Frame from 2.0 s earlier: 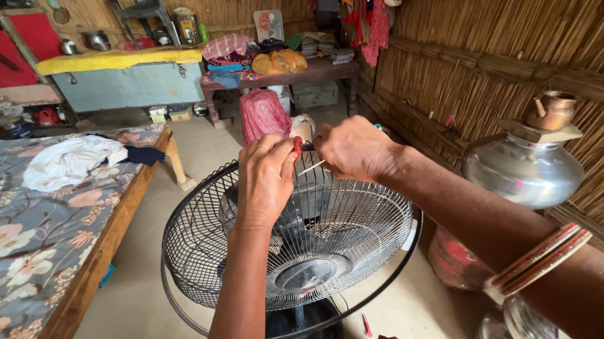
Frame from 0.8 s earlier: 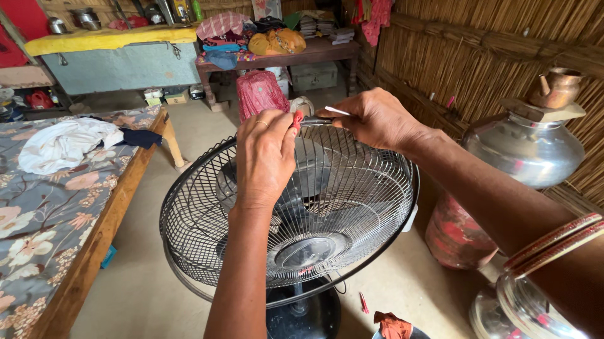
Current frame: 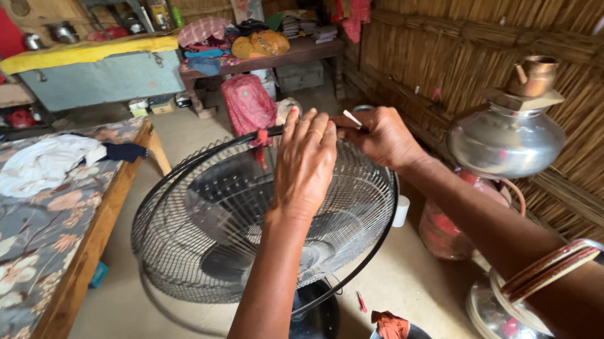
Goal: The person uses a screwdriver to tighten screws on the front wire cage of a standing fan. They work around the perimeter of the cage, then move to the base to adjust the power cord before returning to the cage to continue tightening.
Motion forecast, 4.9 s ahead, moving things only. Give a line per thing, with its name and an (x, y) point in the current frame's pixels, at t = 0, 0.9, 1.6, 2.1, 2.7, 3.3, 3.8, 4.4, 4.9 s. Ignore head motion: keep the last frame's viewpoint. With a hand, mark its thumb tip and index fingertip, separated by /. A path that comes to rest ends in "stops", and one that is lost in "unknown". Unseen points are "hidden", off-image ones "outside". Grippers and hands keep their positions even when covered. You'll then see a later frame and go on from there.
black standing fan with wire cage: (264, 217) (251, 222) (250, 212) (252, 215) (254, 217) (255, 219) (254, 218) (255, 213) (249, 212)
green-handled screwdriver: (359, 123) (399, 155) (400, 164) (396, 163) (394, 164) (394, 163) (393, 163) (399, 160) (398, 159)
left hand: (328, 140)/(327, 118) (324, 137)/(327, 123) (330, 144)/(335, 119) (350, 160)/(351, 151) (360, 180)/(355, 172) (369, 173)/(363, 165) (374, 177)/(364, 158) (373, 175)/(369, 175) (381, 169)/(374, 168)
right hand: (340, 134)/(331, 119) (384, 166)/(377, 150) (386, 174)/(381, 159) (384, 167)/(384, 159) (384, 168)/(382, 152) (383, 168)/(382, 155) (383, 166)/(382, 155) (388, 169)/(381, 154) (386, 171)/(377, 153)

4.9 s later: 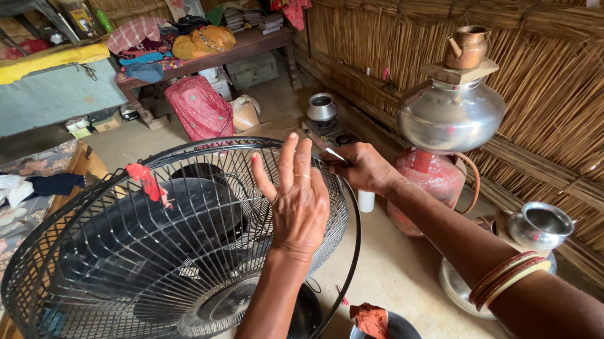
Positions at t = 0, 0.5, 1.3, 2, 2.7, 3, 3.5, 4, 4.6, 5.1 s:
green-handled screwdriver: (341, 157) (345, 159) (342, 168) (339, 160) (341, 159) hidden hidden hidden (361, 191) (355, 183)
left hand: (315, 176)/(309, 176) (313, 175)/(305, 164) (314, 175)/(306, 167) (317, 177)/(309, 165) (309, 177)/(303, 166) (328, 173)/(331, 159) (330, 159)/(329, 159) (339, 155)/(338, 154) (339, 153)/(339, 158) (320, 144)/(318, 150)
right hand: (331, 171)/(319, 154) (332, 172)/(326, 155) (334, 177)/(321, 158) (334, 174)/(337, 168) (336, 173)/(339, 168) (342, 177)/(350, 165) (343, 171)/(346, 166) (343, 174)/(347, 169) (349, 195)/(349, 184) (350, 187)/(352, 181)

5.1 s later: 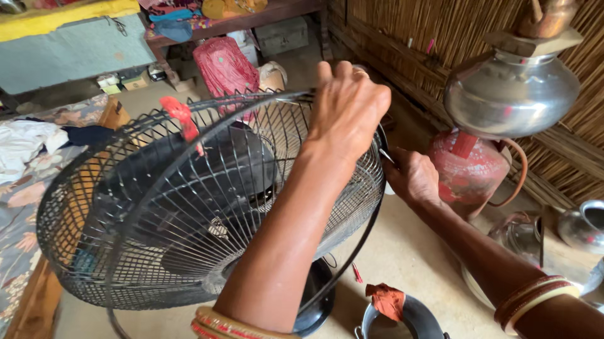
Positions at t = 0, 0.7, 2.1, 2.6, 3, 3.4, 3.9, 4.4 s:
black standing fan with wire cage: (212, 207) (229, 197) (235, 203) (236, 211) (223, 218) (222, 229) (221, 219) (228, 227)
green-handled screwdriver: (390, 158) (387, 152) hidden (339, 142) (275, 90) (245, 117) (171, 121) (168, 141)
left hand: (363, 108)/(360, 114) (203, 120)/(185, 94) (192, 128)/(158, 97) (206, 126)/(186, 85) (213, 127)/(189, 99) (176, 140)/(176, 117) (102, 187)/(86, 169) (84, 217)/(76, 202)
right hand: (384, 162)/(386, 155) (380, 156)/(387, 153) (380, 158)/(377, 156) (312, 186)/(310, 173) (228, 146)/(222, 142) (203, 125)/(181, 106) (161, 139)/(157, 129) (152, 163)/(151, 159)

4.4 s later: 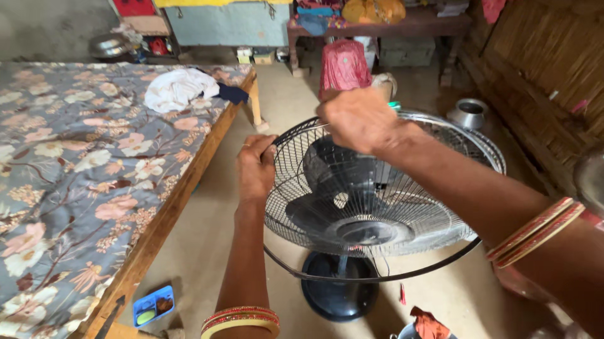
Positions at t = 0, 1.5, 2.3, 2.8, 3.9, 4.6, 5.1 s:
black standing fan with wire cage: (368, 193) (377, 182) (376, 185) (374, 186) (363, 191) (367, 188) (369, 185)
green-handled screwdriver: (359, 115) (319, 127) (325, 128) (329, 128) (318, 139) (315, 137) (336, 137)
left hand: (273, 148)/(274, 136) (261, 206)/(263, 205) (264, 205)/(269, 203) (264, 205)/(267, 200) (276, 163)/(274, 145) (282, 158)/(281, 142) (283, 153)/(279, 133)
right hand: (342, 127)/(340, 124) (315, 138)/(300, 130) (310, 142)/(304, 136) (312, 144)/(302, 133) (303, 152)/(296, 144) (309, 144)/(295, 139) (315, 147)/(304, 133)

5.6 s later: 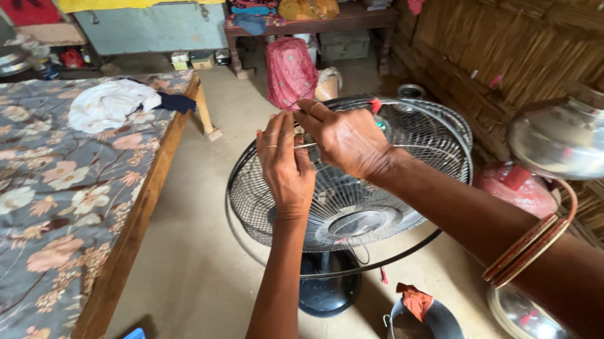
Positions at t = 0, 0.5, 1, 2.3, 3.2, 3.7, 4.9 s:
black standing fan with wire cage: (347, 184) (356, 181) (349, 176) (360, 175) (352, 177) (349, 176) (354, 175)
green-handled screwdriver: (330, 140) (376, 134) (441, 143) (461, 136) (451, 132) stops
left hand: (298, 138)/(290, 114) (361, 128)/(363, 96) (412, 119)/(419, 95) (416, 113)/(426, 92) (417, 113)/(421, 99) (414, 113)/(419, 95) (416, 117)/(424, 92)
right hand: (323, 140)/(300, 111) (382, 126)/(368, 89) (437, 134)/(441, 108) (451, 137)/(450, 113) (445, 136)/(448, 135) (444, 140)/(438, 130) (443, 132)/(443, 105)

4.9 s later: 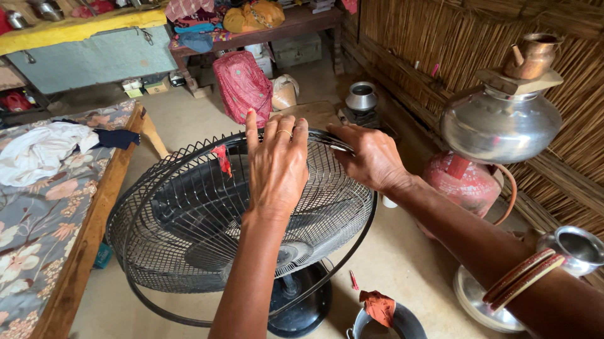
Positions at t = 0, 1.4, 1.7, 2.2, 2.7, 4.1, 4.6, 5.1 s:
green-handled screwdriver: (345, 150) (368, 188) (354, 197) (303, 214) (220, 163) (234, 145) (243, 151) (308, 144)
left hand: (297, 144)/(298, 119) (351, 194)/(349, 171) (336, 207)/(334, 183) (278, 219)/(271, 198) (162, 212)/(145, 191) (146, 195)/(148, 176) (160, 194)/(143, 167) (177, 176)/(170, 157)
right hand: (334, 152)/(329, 125) (353, 181)/(351, 164) (339, 190)/(335, 174) (292, 205)/(274, 187) (228, 161)/(195, 140) (234, 150)/(215, 136) (233, 152)/(221, 127) (311, 141)/(296, 117)

